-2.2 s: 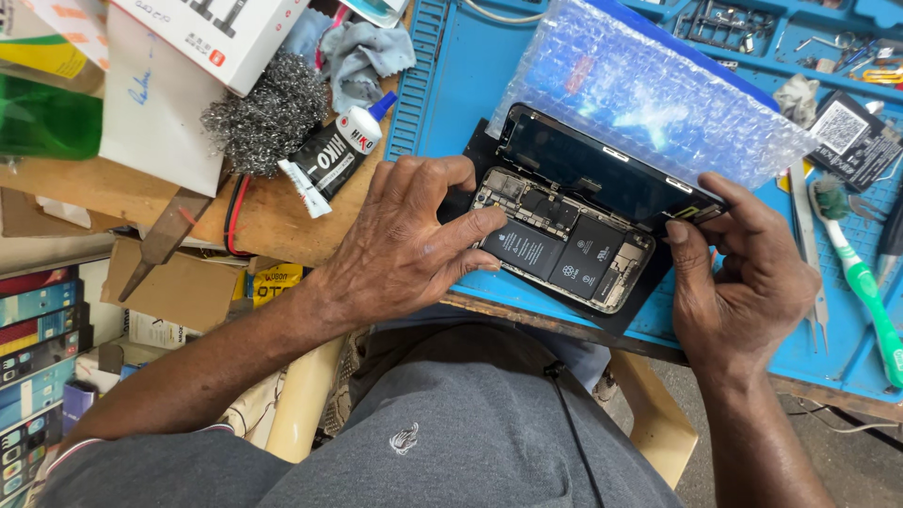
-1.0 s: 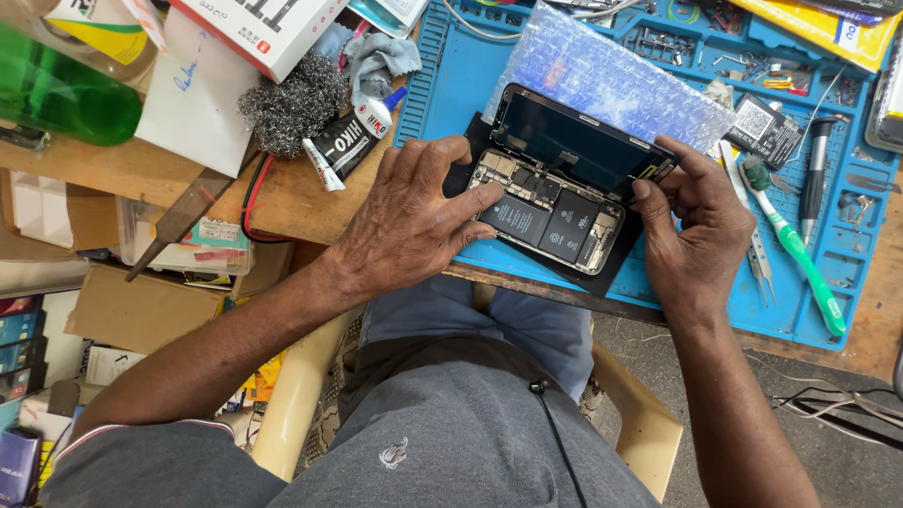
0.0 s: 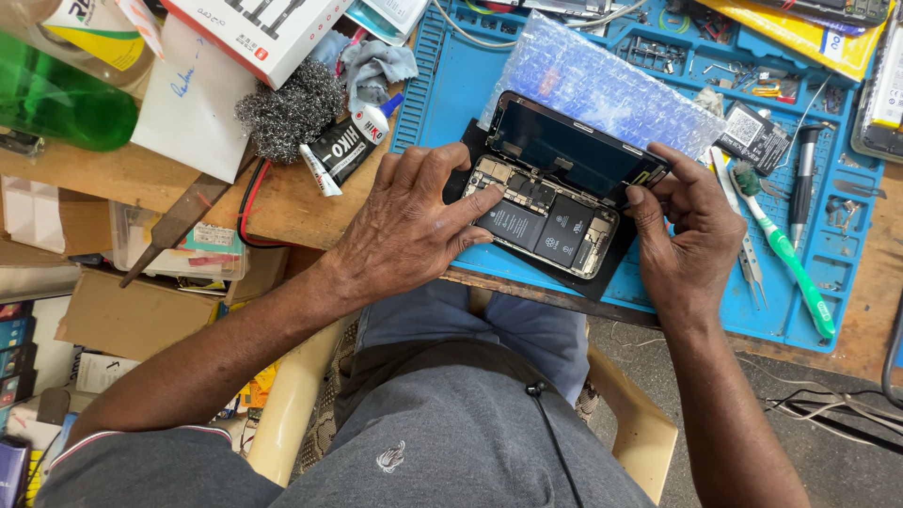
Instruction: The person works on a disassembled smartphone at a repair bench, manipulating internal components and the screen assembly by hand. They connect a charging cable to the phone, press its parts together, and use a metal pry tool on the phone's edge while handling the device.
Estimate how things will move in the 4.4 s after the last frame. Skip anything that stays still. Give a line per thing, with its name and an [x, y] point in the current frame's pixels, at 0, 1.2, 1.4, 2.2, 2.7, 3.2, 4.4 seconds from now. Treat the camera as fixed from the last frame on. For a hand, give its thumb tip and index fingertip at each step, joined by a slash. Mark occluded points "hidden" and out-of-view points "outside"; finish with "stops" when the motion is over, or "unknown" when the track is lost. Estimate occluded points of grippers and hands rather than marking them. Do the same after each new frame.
left hand: [489, 243]/[499, 191] [486, 258]/[493, 193] [487, 256]/[493, 188] [463, 259]/[463, 205] [466, 251]/[453, 180] [465, 209]/[479, 166] [460, 204]/[484, 191]
right hand: [631, 189]/[656, 147] [634, 187]/[662, 152] [634, 186]/[662, 151] [636, 187]/[665, 154] [635, 187]/[665, 150] [634, 188]/[664, 152] [608, 256]/[610, 243]

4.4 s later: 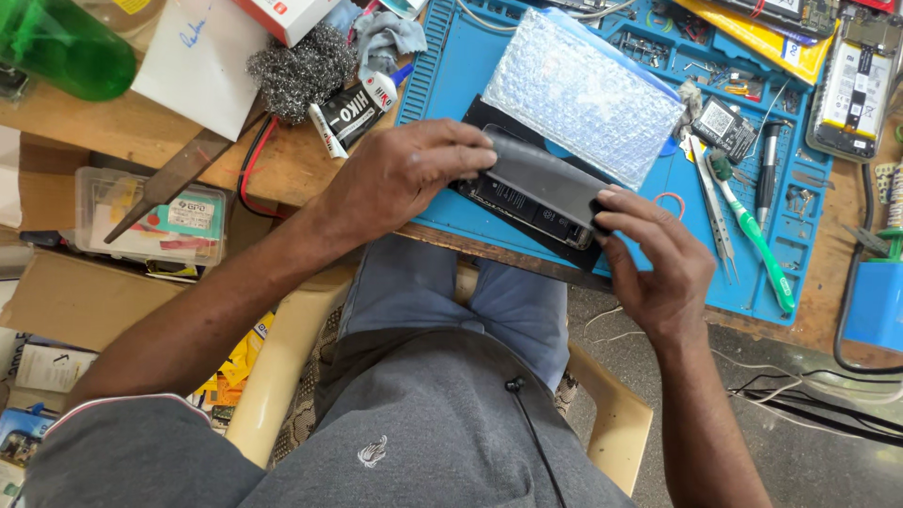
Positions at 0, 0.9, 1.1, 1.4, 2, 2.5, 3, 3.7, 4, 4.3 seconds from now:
black smartphone with loose screen: [536, 188] [528, 179] [527, 181] [527, 181] [522, 160] [530, 169] stops
bubble wrap sleeve with blue card: [586, 96] [586, 96] [586, 96] [586, 96] [586, 96] [586, 74] [775, 26] [802, 107] stops
white charging cable: [494, 28] [494, 28] [494, 28] [494, 28] [494, 28] [494, 28] [494, 28] [593, 22] [600, 22] [616, 24]
left hand: [466, 171]/[490, 158] [465, 204]/[500, 109] [464, 211]/[501, 116] [467, 203]/[502, 114] [494, 183]/[505, 95] [463, 157]/[470, 70] [475, 53]/[489, 13] outside outside outside
right hand: [600, 229]/[604, 214] [554, 242]/[578, 162] [552, 244]/[577, 163] [554, 245]/[571, 163] [517, 220]/[579, 148] [603, 123]/[681, 1] [796, 53]/outside [747, 123]/[826, 73] [736, 129]/[804, 82] [726, 133]/[791, 81]

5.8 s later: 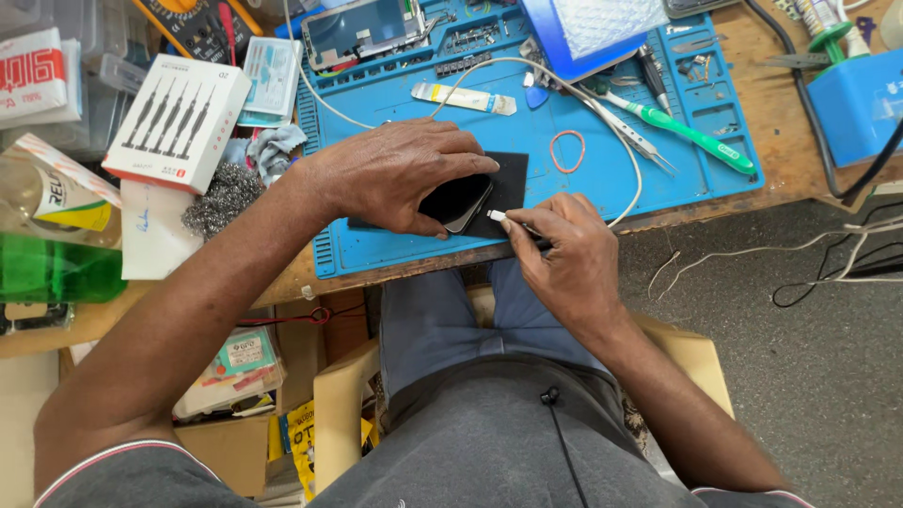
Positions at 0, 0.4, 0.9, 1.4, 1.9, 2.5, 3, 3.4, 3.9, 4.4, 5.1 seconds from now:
black smartphone with loose screen: [449, 198] [452, 184] [457, 188] [462, 194] [465, 185] [465, 185] [464, 179] [427, 48] outside [424, 18] [415, 23]
white charging cable: [508, 59] [516, 58] [513, 57] [508, 55] [477, 175] stops
left hand: [436, 239]/[493, 167] [445, 231]/[494, 154] [449, 233]/[499, 155] [453, 229]/[500, 164] [437, 218]/[455, 112] [302, 221]/[297, 148] [352, 231]/[370, 191] [331, 68]/[397, 16] outside [328, 3]/outside [317, 7]/outside
right hand: [508, 226]/[512, 217] [510, 210]/[515, 202] [508, 208]/[515, 200] [504, 211]/[511, 203] [587, 190]/[600, 156] [473, 234]/[481, 128] [460, 233]/[473, 124] [411, 129]/[435, 18] outside [422, 34]/outside outside

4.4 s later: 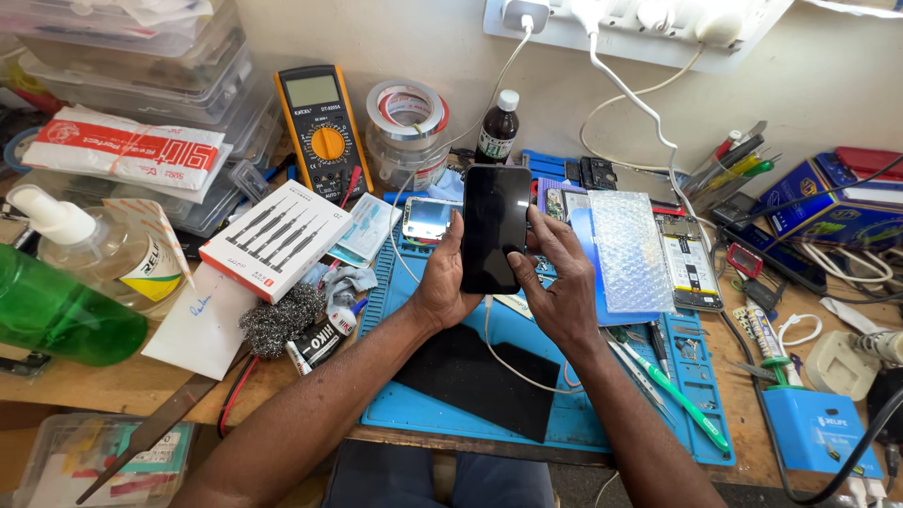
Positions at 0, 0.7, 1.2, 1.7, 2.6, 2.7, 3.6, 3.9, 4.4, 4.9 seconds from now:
right hand: [511, 257]/[532, 206] [541, 244]/[544, 208] [543, 242]/[545, 208] [544, 239]/[547, 204] [541, 243]/[545, 208] [540, 243]/[546, 208] [535, 243]/[545, 204] [520, 252]/[535, 202] [525, 253]/[523, 226] [526, 253]/[525, 229]

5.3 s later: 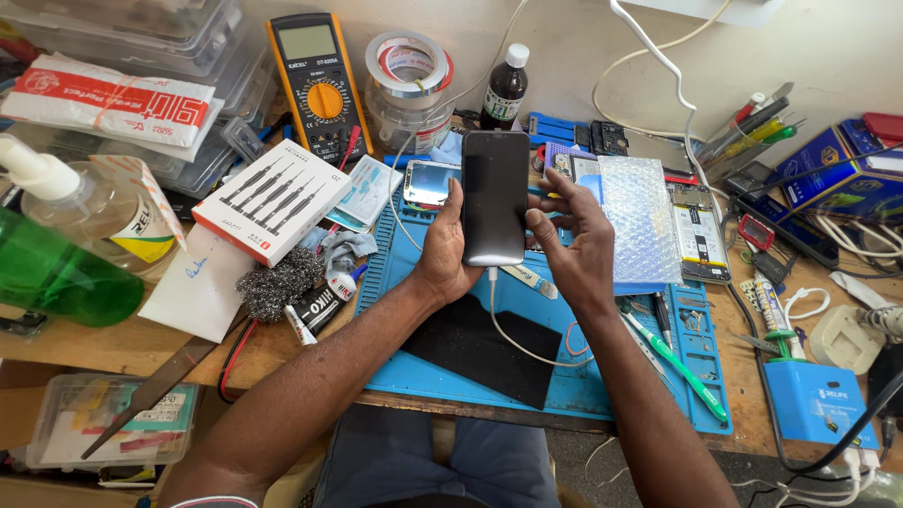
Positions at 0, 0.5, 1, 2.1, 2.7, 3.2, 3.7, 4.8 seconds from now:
black smartphone with loose screen: [494, 199] [494, 222] [467, 332] [464, 339] [467, 335] [476, 328] [485, 327] [485, 333]
left hand: [449, 180]/[517, 186] [427, 208]/[478, 185] [422, 355]/[433, 280] [412, 347]/[440, 279] [413, 342]/[440, 282] [437, 292]/[431, 274] [445, 359]/[449, 323] [450, 364]/[453, 322]
right hand: [527, 215]/[549, 169] [505, 296]/[570, 209] [498, 399]/[525, 314] [495, 401]/[510, 321] [507, 392]/[518, 316] [546, 327]/[533, 317] [539, 323]/[538, 312] [533, 325]/[529, 308]

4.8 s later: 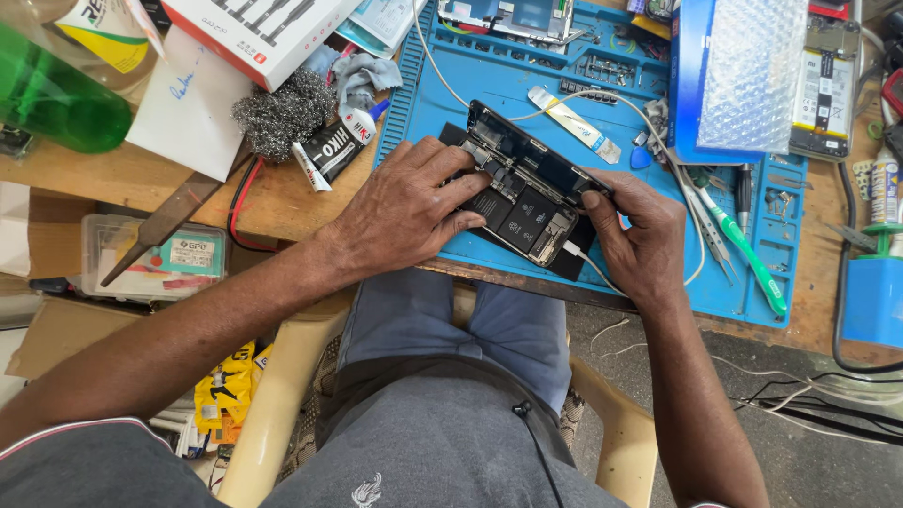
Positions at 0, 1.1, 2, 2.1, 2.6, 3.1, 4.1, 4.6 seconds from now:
left hand: [481, 227]/[488, 179] [473, 226]/[469, 170] [471, 232]/[479, 168] [471, 232]/[479, 170] [494, 250]/[498, 198] [500, 240]/[497, 199] [452, 190]/[450, 149] [454, 209]/[464, 160]

